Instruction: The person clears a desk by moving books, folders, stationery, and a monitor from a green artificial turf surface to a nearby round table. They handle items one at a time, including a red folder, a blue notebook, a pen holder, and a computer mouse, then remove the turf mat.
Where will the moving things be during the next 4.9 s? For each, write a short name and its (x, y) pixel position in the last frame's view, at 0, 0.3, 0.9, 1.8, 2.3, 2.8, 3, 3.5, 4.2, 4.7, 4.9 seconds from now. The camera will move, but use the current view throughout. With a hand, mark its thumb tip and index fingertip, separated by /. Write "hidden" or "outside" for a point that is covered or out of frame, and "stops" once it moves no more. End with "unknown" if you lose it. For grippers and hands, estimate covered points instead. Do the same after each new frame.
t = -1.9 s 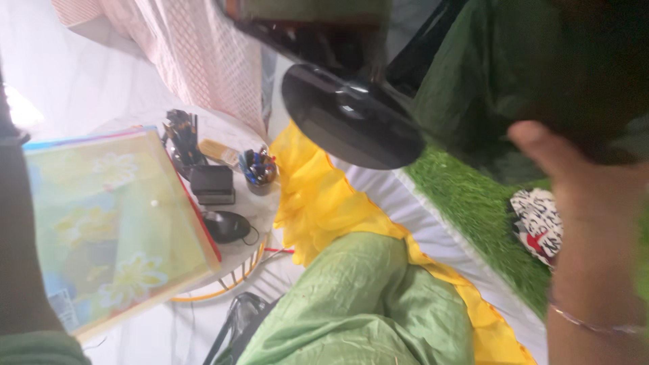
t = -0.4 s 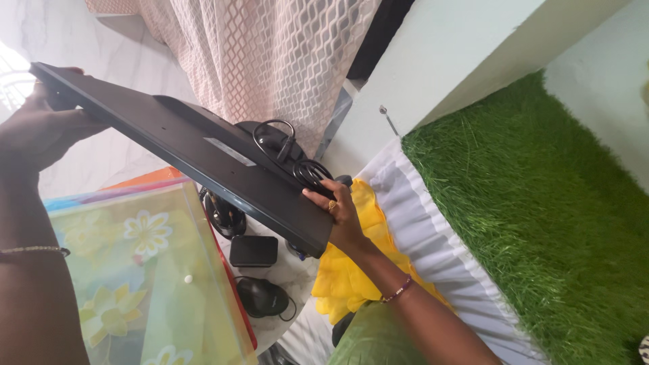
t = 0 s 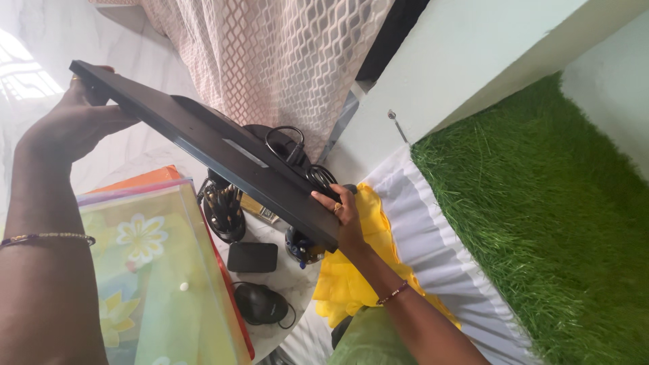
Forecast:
black computer monitor: (218, 157) (223, 155) (237, 141) (263, 140) (258, 133) (268, 136) stops
left hand: (132, 111)/(112, 74) (148, 108)/(129, 77) (167, 87)/(147, 56) (215, 71)/(200, 46) (226, 89)/(211, 77) (272, 133)/(253, 103) (323, 170)/(311, 132) outside/(556, 317) outside outside outside
right hand: (323, 208)/(314, 193) (320, 210)/(317, 191) (316, 207)/(327, 189) (324, 214)/(326, 207) (327, 218)/(330, 205) (360, 284)/(358, 262) (406, 326)/(395, 298) outside outside outside outside

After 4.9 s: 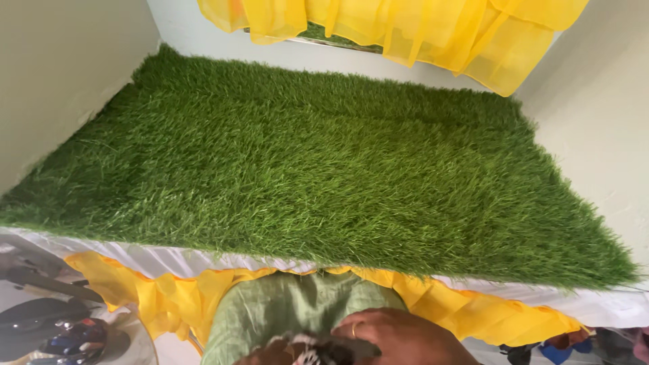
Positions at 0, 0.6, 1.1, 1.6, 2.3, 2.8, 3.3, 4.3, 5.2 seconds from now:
black, white and red patterned cloth: (324, 351) (302, 334) stops
large artificial turf mat: (309, 182) (309, 182) (315, 179) (318, 190) (358, 195) (364, 191) (347, 184) (338, 170) outside
left hand: (304, 352)/(306, 323) (287, 307)/(288, 281) (236, 262)/(242, 248) (145, 232)/(146, 227) (241, 213)/(254, 176) (293, 233)/(279, 192) (249, 203)/(235, 185) (253, 191)/(231, 162) outside
right hand: (348, 359)/(333, 320) (350, 262)/(351, 234) (361, 246)/(363, 236) (416, 290)/(407, 285) (518, 291)/(507, 289) (541, 264)/(548, 265) (447, 224)/(433, 198) (430, 196)/(450, 165) outside

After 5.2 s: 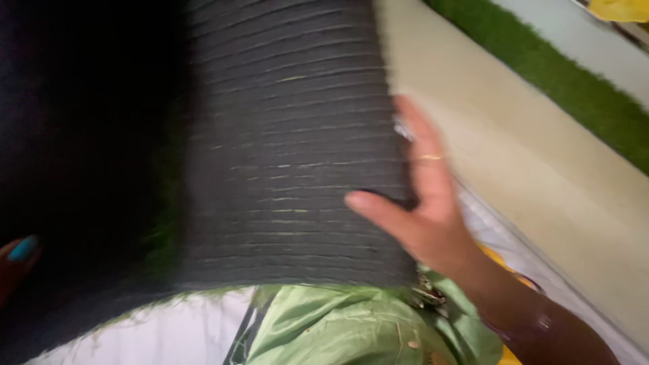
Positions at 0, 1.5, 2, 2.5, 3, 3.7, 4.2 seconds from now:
large artificial turf mat: (203, 152) (125, 202) (133, 173) (133, 173) hidden hidden hidden
narrow artificial turf strip: (553, 76) (553, 76) (553, 76) (553, 76) (553, 76) (606, 138) (596, 161)
left hand: (90, 230)/(19, 165) (53, 297)/outside (225, 205)/(216, 170) (447, 177)/(458, 146) (535, 104)/(519, 104) (566, 108)/(541, 111) (540, 97)/(515, 103)
right hand: (357, 203)/(398, 103) (225, 209)/(231, 168) (244, 206)/(239, 163) (495, 182)/(499, 156) outside outside outside

